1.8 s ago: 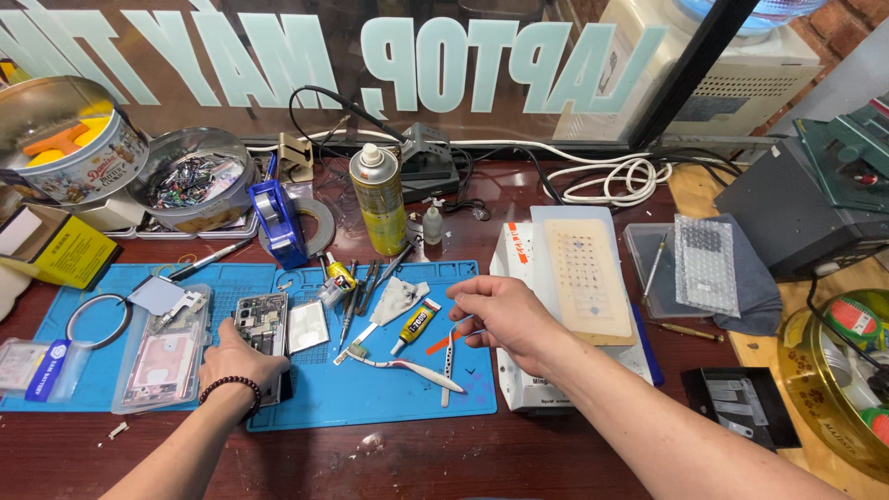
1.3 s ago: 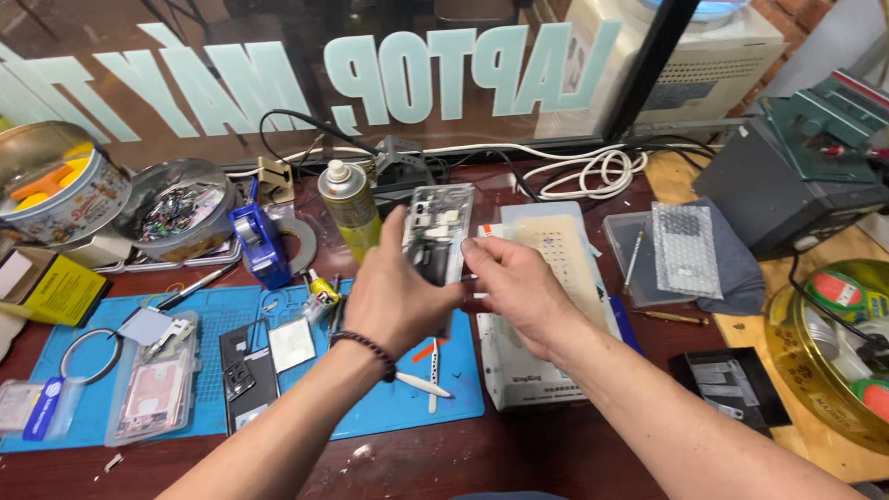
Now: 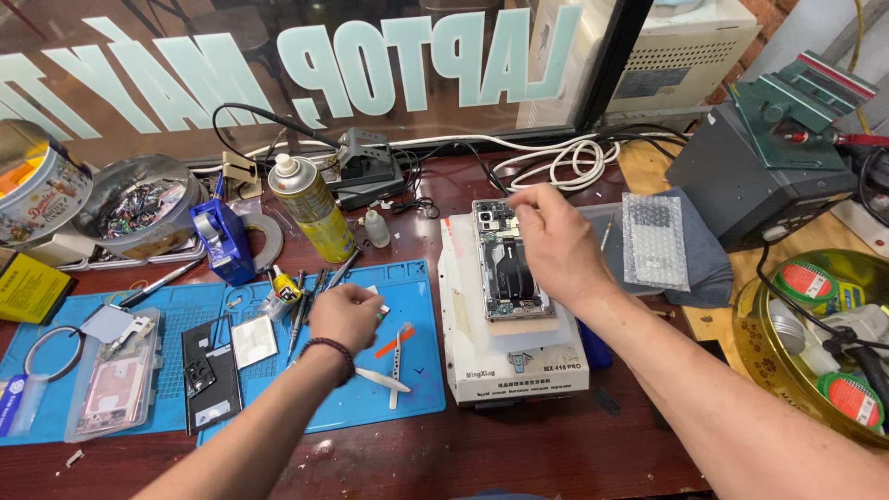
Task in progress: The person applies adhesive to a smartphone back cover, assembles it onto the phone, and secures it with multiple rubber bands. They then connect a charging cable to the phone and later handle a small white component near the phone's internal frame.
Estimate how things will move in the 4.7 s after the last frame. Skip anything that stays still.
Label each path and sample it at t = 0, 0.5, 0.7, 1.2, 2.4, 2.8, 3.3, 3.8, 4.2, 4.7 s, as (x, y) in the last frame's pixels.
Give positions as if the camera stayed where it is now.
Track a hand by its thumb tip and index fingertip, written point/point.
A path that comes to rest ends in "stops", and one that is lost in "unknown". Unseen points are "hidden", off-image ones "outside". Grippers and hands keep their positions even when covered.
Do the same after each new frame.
silver-white phone battery: (254, 340) (265, 335) (265, 335) (248, 303) (264, 258) (297, 279) (361, 290) (448, 281) (446, 267) (498, 306)
left hand: (381, 300)/(377, 302) (285, 337)/(238, 332) (290, 335)/(239, 326) (246, 297)/(241, 292) (320, 247)/(355, 247) (340, 268)/(367, 265) (379, 293)/(401, 290) (444, 270)/(478, 270) (434, 252)/(473, 255) (496, 303)/(525, 302)
right hand: (521, 212)/(518, 207) (416, 289)/(406, 284) (398, 301)/(390, 298) (349, 291)/(346, 288) (344, 242)/(346, 254) (361, 261)/(362, 277) (500, 226)/(500, 237) (529, 273)/(531, 286) (512, 265)/(516, 241) (576, 273)/(549, 268)

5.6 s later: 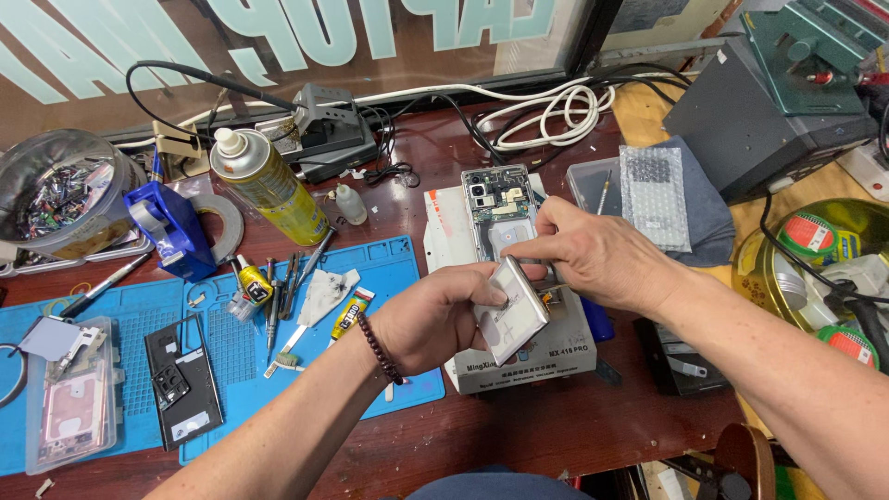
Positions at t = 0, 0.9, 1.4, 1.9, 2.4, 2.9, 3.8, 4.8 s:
silver-white phone battery: (510, 308) (510, 309) (512, 307) (513, 301) (497, 242) (529, 217) (515, 247) (530, 145)
left hand: (496, 296)/(540, 280) (500, 294)/(539, 278) (500, 292)/(541, 276) (499, 282)/(531, 275) (471, 206)/(539, 242) (524, 249)/(552, 261) (459, 256)/(461, 232) (506, 137)/(527, 132)
right hand: (557, 258)/(511, 255) (545, 265)/(500, 246) (555, 261)/(509, 250) (564, 256)/(518, 233) (541, 241)/(524, 222) (549, 197)/(540, 196) (528, 222)/(513, 215) (595, 96)/(564, 129)

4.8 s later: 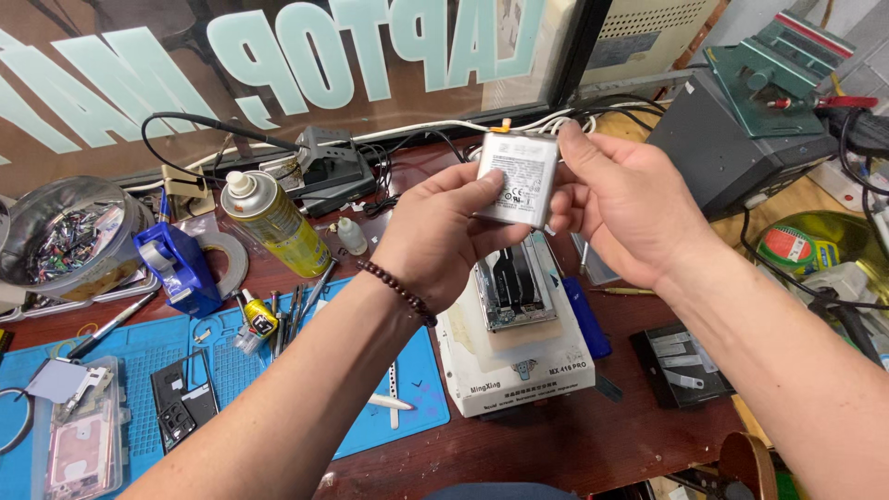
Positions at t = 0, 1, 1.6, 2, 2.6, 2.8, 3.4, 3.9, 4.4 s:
silver-white phone battery: (515, 179) (523, 207) (566, 222) (541, 248) (508, 265) stops
left hand: (493, 173)/(513, 166) (484, 164)/(502, 175) (477, 264)/(483, 252) (508, 272)/(510, 276) (477, 285)/(477, 273) (480, 287)/(480, 276) (473, 284)/(470, 264) (496, 274)/(461, 252) (504, 279)/(470, 250)
right hand: (570, 134)/(545, 163) (552, 166)/(530, 174) (581, 198)/(583, 194) (554, 225)/(553, 220) (521, 239)/(515, 230) (519, 239)/(513, 231) (529, 251)/(517, 235) (539, 239)/(530, 229) (533, 256)/(541, 244)

